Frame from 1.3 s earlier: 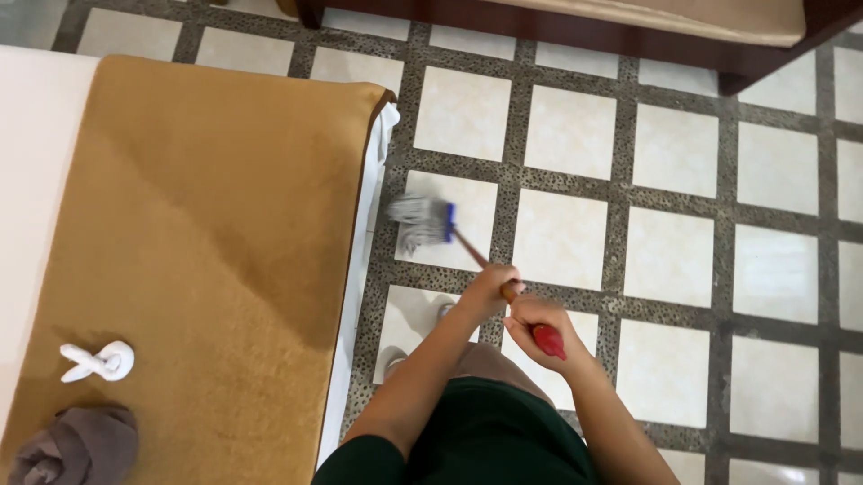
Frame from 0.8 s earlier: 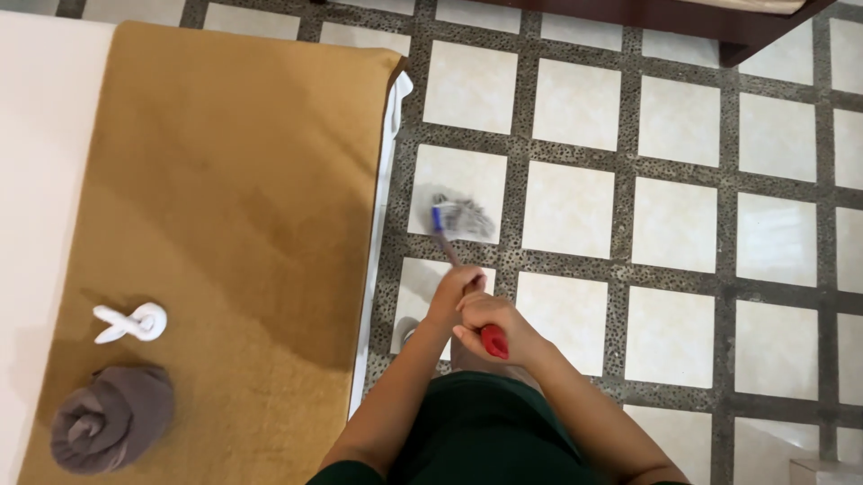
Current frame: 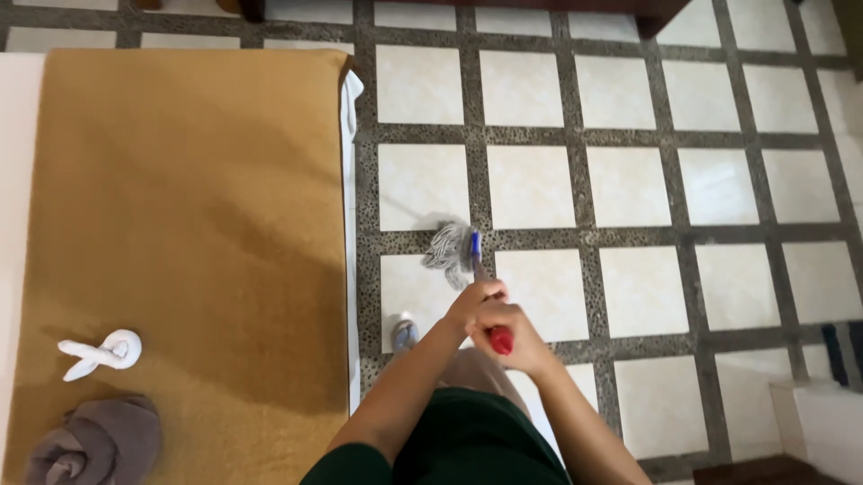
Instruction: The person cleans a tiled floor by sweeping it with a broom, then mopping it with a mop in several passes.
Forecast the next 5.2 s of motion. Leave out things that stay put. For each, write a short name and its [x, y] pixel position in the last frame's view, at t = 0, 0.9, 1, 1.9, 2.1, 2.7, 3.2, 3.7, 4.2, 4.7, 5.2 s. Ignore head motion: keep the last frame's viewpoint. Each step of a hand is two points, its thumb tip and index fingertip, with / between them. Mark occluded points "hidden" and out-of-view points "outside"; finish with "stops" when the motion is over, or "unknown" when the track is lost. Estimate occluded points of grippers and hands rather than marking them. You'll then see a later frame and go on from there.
string mop with red-tipped handle: [479, 272] [522, 383] [526, 394] [498, 466] outside outside outside outside outside outside outside
left hand: [503, 306]/[503, 302] [547, 408]/[541, 404] [541, 420]/[536, 417] [533, 477]/[527, 474] outside outside outside outside outside outside outside
right hand: [470, 330]/[486, 339] [532, 478]/outside outside outside outside outside outside outside outside outside outside

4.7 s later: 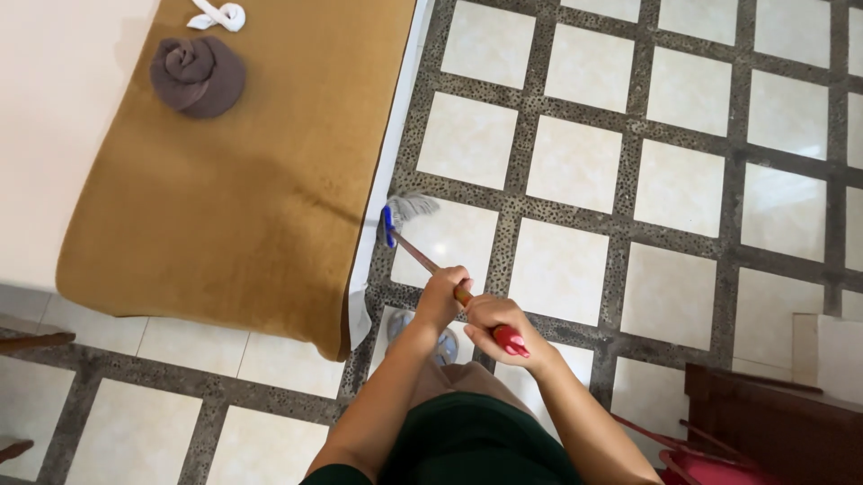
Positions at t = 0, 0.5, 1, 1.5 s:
string mop with red-tipped handle: [423, 260] [497, 301] [368, 351] [440, 421]
left hand: [471, 284]/[464, 287] [528, 335]/[520, 334] [426, 367]/[417, 370] [475, 453]/[472, 446]
right hand: [467, 327]/[487, 335] [482, 371]/[503, 383] [400, 438]/[417, 452] outside

